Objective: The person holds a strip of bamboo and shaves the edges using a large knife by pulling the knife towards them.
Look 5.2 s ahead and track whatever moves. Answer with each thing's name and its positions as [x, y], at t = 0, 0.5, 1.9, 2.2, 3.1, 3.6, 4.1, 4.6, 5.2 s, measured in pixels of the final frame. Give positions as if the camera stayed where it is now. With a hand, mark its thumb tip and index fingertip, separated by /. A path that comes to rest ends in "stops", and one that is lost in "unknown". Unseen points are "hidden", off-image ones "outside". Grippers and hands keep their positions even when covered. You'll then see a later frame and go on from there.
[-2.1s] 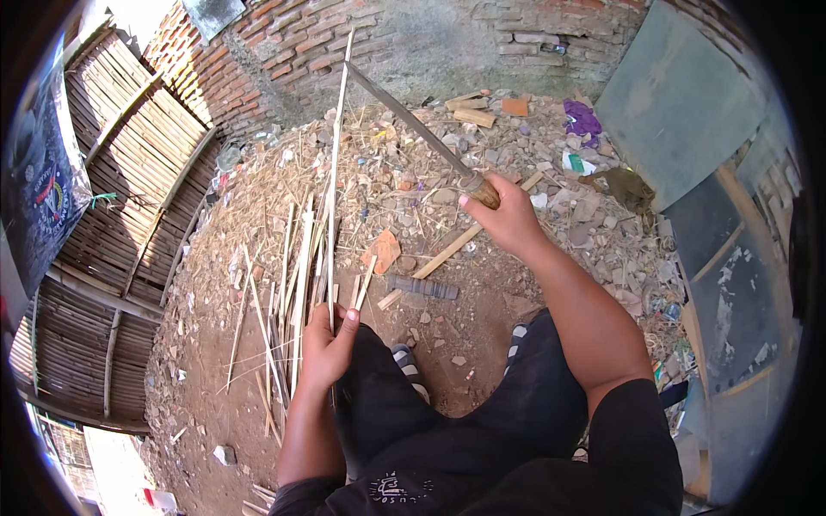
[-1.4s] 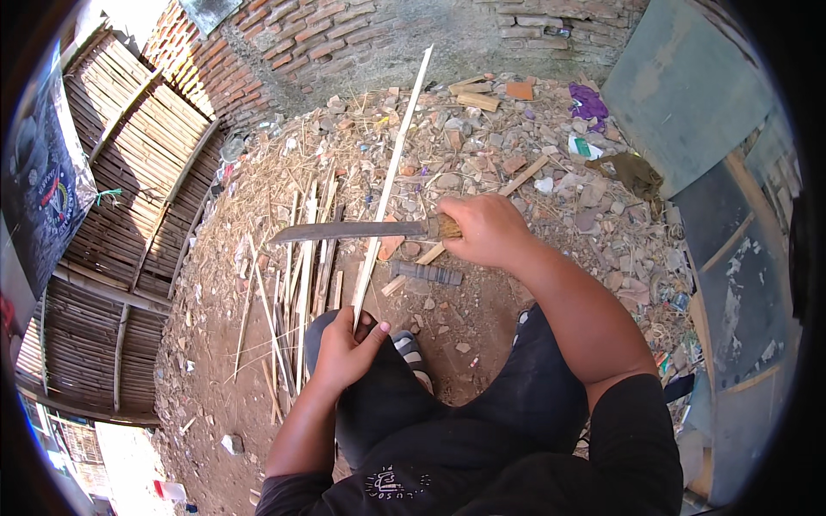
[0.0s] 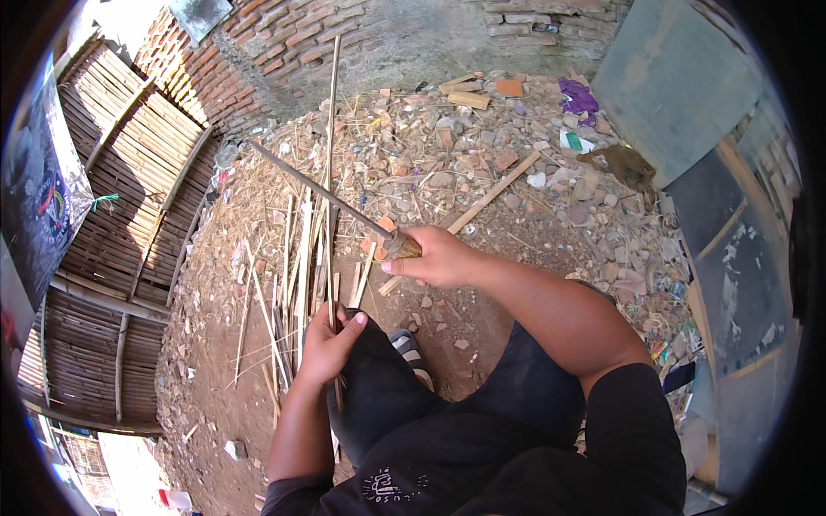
large knife with wooden handle: [338, 203] [384, 191] [375, 230] [371, 231] [359, 242] [358, 244] [355, 246] [395, 223] [394, 139]
long pale bamboo strip: [329, 213] [323, 178] [331, 217] [326, 217] [314, 227] [314, 227] [308, 229] [330, 208] [363, 155]
left hand: [364, 315]/[346, 323] [403, 304]/[364, 299] [354, 286]/[338, 299] [350, 284]/[335, 296] [341, 294]/[329, 305] [339, 295]/[328, 307] [337, 299]/[323, 309] [378, 312]/[348, 311] [423, 248]/[396, 240]
right hand: [382, 265]/[393, 259] [380, 238]/[366, 261] [641, 388]/[663, 397] [645, 382]/[668, 390] [648, 382]/[672, 387] [648, 381]/[671, 387] [656, 381]/[675, 388] [645, 287]/[647, 274] [402, 190]/[403, 204]

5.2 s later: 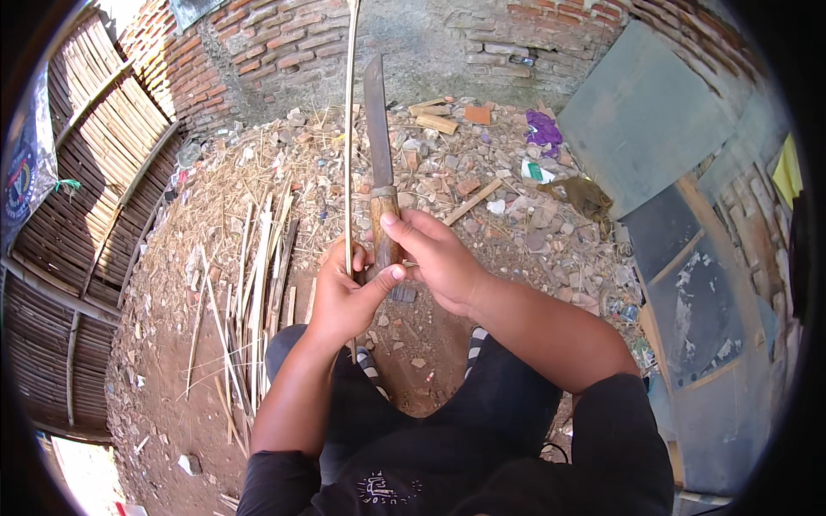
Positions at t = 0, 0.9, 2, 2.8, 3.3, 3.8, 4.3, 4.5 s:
large knife with wooden handle: [382, 161] [402, 156] [356, 231] [387, 177] [393, 178] [398, 172] [406, 167] [368, 215]
long pale bamboo strip: [348, 174] [373, 145] [421, 166] [422, 164] [422, 170] [424, 170] stops
left hand: [401, 271]/[374, 261] [346, 238]/[335, 253] [377, 267]/[352, 269] stops
right hand: [388, 214]/[382, 226] [437, 206]/[445, 191] [432, 240]/[434, 219] [450, 224]/[448, 201] [454, 222]/[453, 201] [455, 218]/[457, 199] [456, 215]/[458, 197] [438, 234]/[435, 214]

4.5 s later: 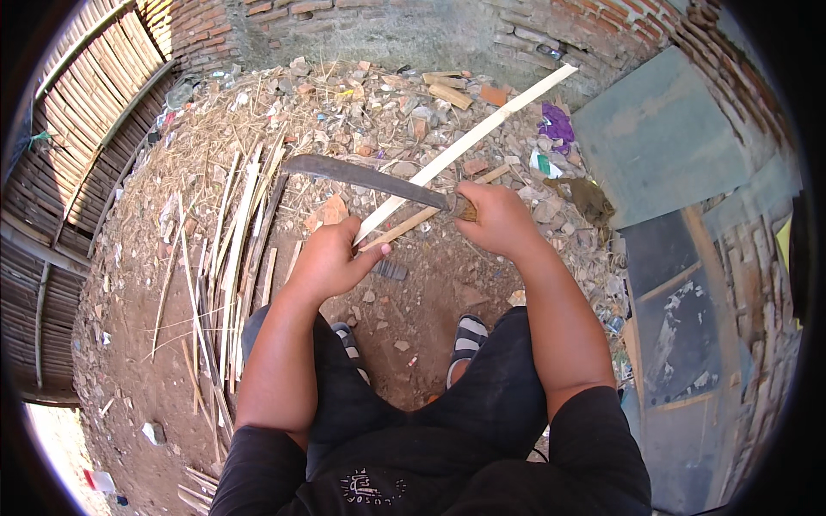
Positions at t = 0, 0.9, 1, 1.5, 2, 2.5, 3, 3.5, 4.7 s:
large knife with wooden handle: [381, 182] [492, 110] [466, 112] [478, 107] [452, 125] [387, 184] [383, 196] [402, 164] [376, 202]
left hand: [385, 250]/[355, 247] [377, 248]/[347, 246] [381, 247]/[351, 245] [377, 246]/[348, 242] [376, 248]/[348, 244] [378, 250]/[348, 247] [376, 250]/[347, 249] [376, 246]/[348, 245] [367, 245]/[340, 242]
right hand: [457, 217]/[458, 194] [502, 177]/[513, 167] [492, 184]/[503, 172] [497, 177]/[507, 168] [487, 189]/[494, 172] [468, 208]/[469, 189] [467, 214]/[464, 192] [474, 206]/[475, 184] [457, 217]/[458, 198]

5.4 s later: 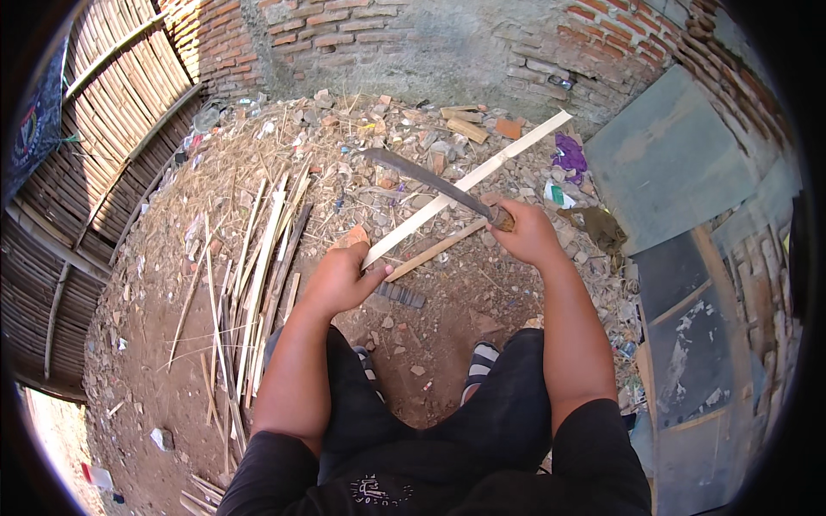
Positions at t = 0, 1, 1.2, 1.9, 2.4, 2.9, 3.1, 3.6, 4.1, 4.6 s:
large knife with wooden handle: [441, 186] [405, 230] [484, 157] [486, 153] [462, 169] [409, 212] [474, 157] [458, 166] [412, 211] [391, 235]
long pale bamboo strip: [458, 188] [463, 201] [460, 195] [462, 194] [465, 193] [462, 193] [458, 184] [431, 165] [431, 198] [441, 211]
left hand: [390, 272]/[364, 267] [392, 275]/[364, 274] [395, 274]/[365, 272] [395, 274]/[367, 272] [374, 268]/[364, 269] [374, 267]/[362, 266] [375, 260]/[364, 260] [363, 243]/[355, 246] [372, 246]/[360, 252] [387, 261]/[365, 265]
right hand: [491, 231]/[495, 216] [477, 245]/[479, 228] [507, 218]/[514, 204] [507, 211]/[519, 198] [498, 222]/[506, 207] [477, 241]/[477, 220] [508, 216]/[515, 197] [503, 220]/[507, 202] [483, 238]/[483, 217] [466, 250]/[467, 231]

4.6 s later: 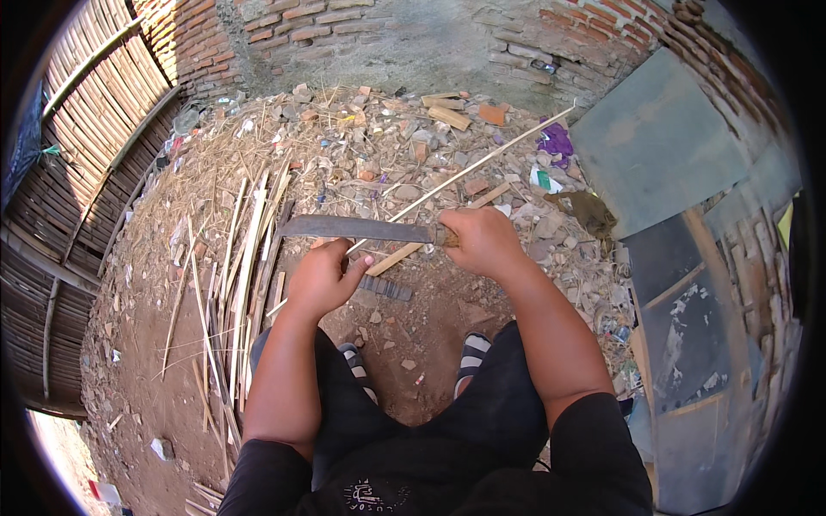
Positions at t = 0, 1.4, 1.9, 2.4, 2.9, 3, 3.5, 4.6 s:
large knife with wooden handle: [370, 230] [433, 162] [373, 202] [411, 147] [469, 120] [467, 120] [463, 124] [445, 138]
long pale bamboo strip: [421, 201] [411, 201] [436, 190] [463, 185] [472, 179] [471, 177] [473, 177] [467, 184]
left hand: [368, 257]/[345, 262] [367, 265]/[340, 267] [376, 271]/[349, 271] [378, 281]/[351, 266] [278, 432]/[275, 431] [307, 456]/[307, 458] [317, 447]/[317, 449] [318, 449]/[317, 449]
right hand: [449, 241]/[450, 221] [473, 219]/[480, 203] [426, 248]/[433, 225] [434, 231]/[433, 215] [458, 198]/[458, 183] [457, 196]/[458, 181] [457, 196]/[457, 183] [446, 209]/[449, 195]

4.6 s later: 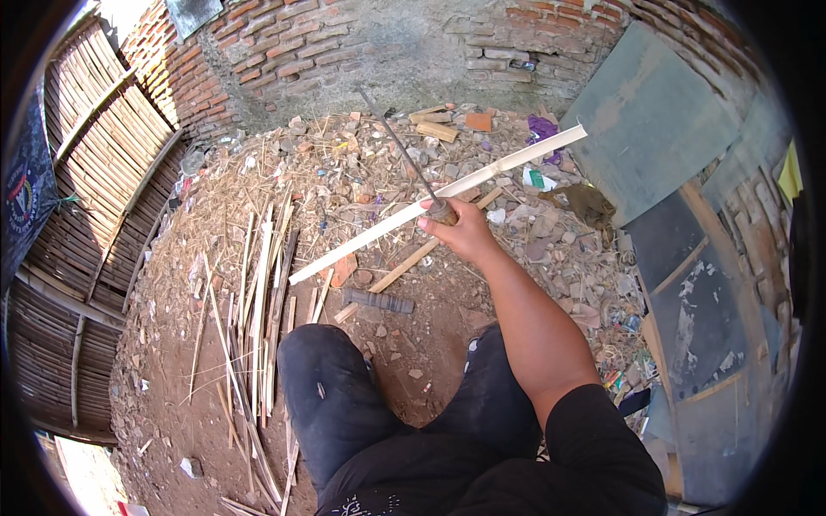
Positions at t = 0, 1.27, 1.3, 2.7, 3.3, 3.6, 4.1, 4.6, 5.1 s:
large knife with wooden handle: [409, 160] [401, 166] [401, 166] [394, 156] [361, 186] [350, 202] [368, 225] [363, 237] [371, 229]
long pale bamboo strip: [436, 199] [442, 199] [444, 199] [439, 192] [398, 199] [381, 203] [393, 205] [400, 206] [399, 215]
left hand: [334, 458]/[334, 459] [333, 461]/[332, 460] [333, 461]/[332, 460] [367, 276]/[341, 243] [354, 265]/[343, 257] [344, 264]/[336, 263] [353, 264]/[344, 271] [356, 267]/[342, 276] [364, 273]/[343, 280]
right hand: [418, 225]/[423, 211] [420, 229]/[424, 215] [420, 230]/[424, 215] [411, 229]/[416, 209] [404, 242]/[408, 212] [401, 248]/[406, 221] [421, 253]/[427, 228] [431, 255]/[434, 236] [434, 247]/[438, 231]

